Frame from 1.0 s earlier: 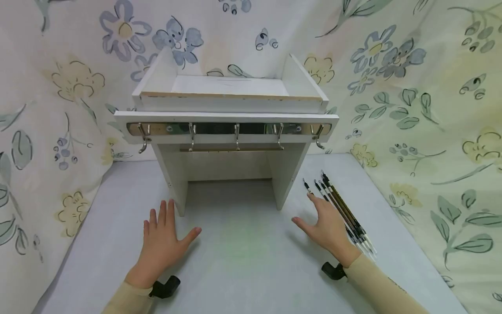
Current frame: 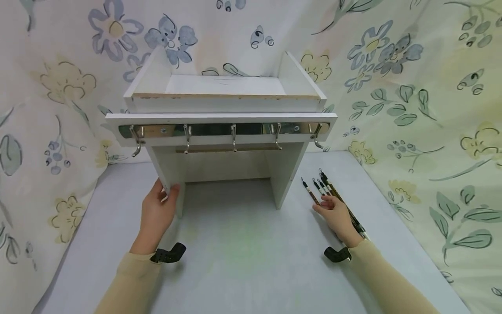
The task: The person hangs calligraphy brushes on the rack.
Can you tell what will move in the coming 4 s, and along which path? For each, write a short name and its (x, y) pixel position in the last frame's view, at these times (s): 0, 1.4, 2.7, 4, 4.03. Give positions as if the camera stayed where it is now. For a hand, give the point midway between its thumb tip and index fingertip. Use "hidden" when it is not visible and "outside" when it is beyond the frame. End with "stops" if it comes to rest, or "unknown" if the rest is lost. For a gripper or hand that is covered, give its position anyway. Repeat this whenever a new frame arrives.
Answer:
reddish-brown calligraphy brush: (319, 206) (337, 190) (331, 192) (306, 184) (305, 183)
right hand: (318, 203) (333, 187) (330, 194) (303, 187) (303, 186)

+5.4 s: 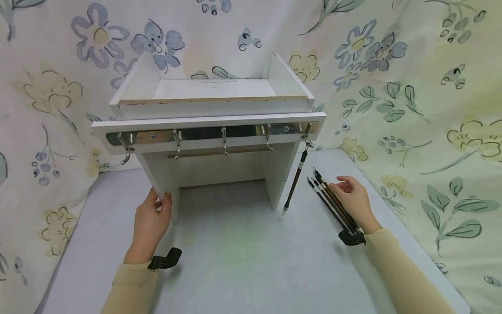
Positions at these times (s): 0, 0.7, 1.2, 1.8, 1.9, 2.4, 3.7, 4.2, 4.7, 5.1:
golden-brown calligraphy brush: (337, 200) (336, 200) (337, 200) (337, 196) (339, 195) (339, 179) (332, 174) (312, 185) (293, 195) (293, 194)
right hand: (334, 182) (340, 196) (337, 198) (338, 198) (339, 195) (340, 182) (331, 184) (313, 195) (298, 204) (296, 202)

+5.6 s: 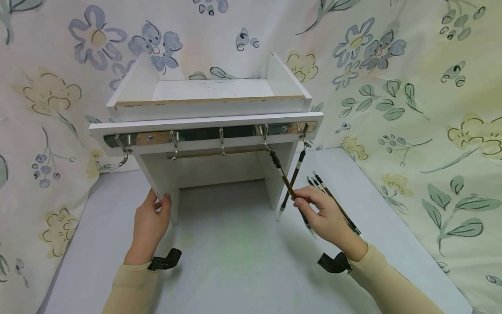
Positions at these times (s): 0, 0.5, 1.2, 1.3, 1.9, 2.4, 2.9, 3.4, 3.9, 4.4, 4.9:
golden-brown calligraphy brush: (291, 192) (290, 192) (269, 189) (268, 189) (264, 187) (260, 184) stops
right hand: (294, 200) (293, 201) (270, 201) (267, 199) (267, 198) (287, 200) (324, 189) (336, 194) (337, 198) stops

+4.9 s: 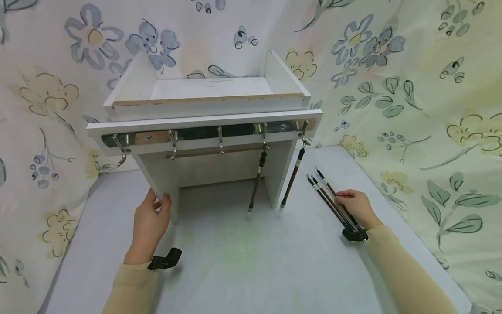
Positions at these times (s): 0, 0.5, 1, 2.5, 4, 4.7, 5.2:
brown calligraphy brush with white band: (336, 197) (349, 181) (348, 169) (315, 175) (267, 195) (255, 195) (254, 194)
right hand: (337, 197) (347, 178) (348, 165) (314, 181) (269, 201) (257, 201) (256, 202)

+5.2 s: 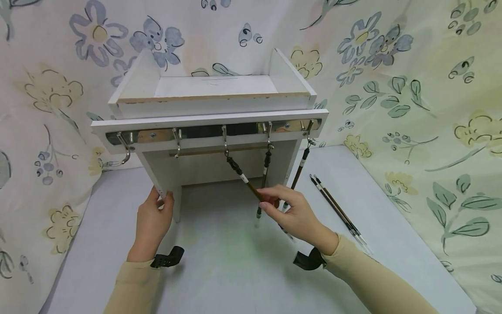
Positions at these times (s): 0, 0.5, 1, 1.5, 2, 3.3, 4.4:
brown calligraphy brush with white band: (258, 194) (258, 194) (258, 195) (250, 199) (235, 195) (228, 185) (228, 185)
right hand: (260, 202) (259, 202) (258, 203) (250, 205) (233, 205) (232, 201) (301, 199)

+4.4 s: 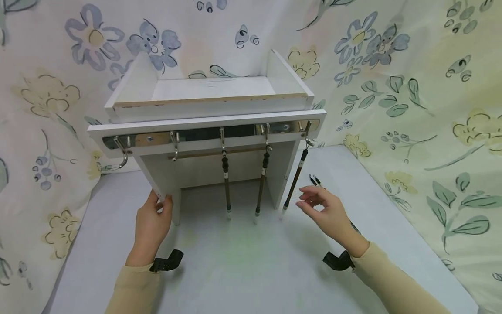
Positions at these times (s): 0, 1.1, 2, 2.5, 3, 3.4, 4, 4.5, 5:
brown calligraphy brush with white band: (318, 181) (318, 181) (340, 202) (338, 202) (357, 189) (364, 187) (351, 177) (339, 175) (316, 179)
right hand: (300, 200) (336, 197) (335, 201) (334, 202) (345, 183) (343, 175) (337, 172) (329, 174) (312, 181)

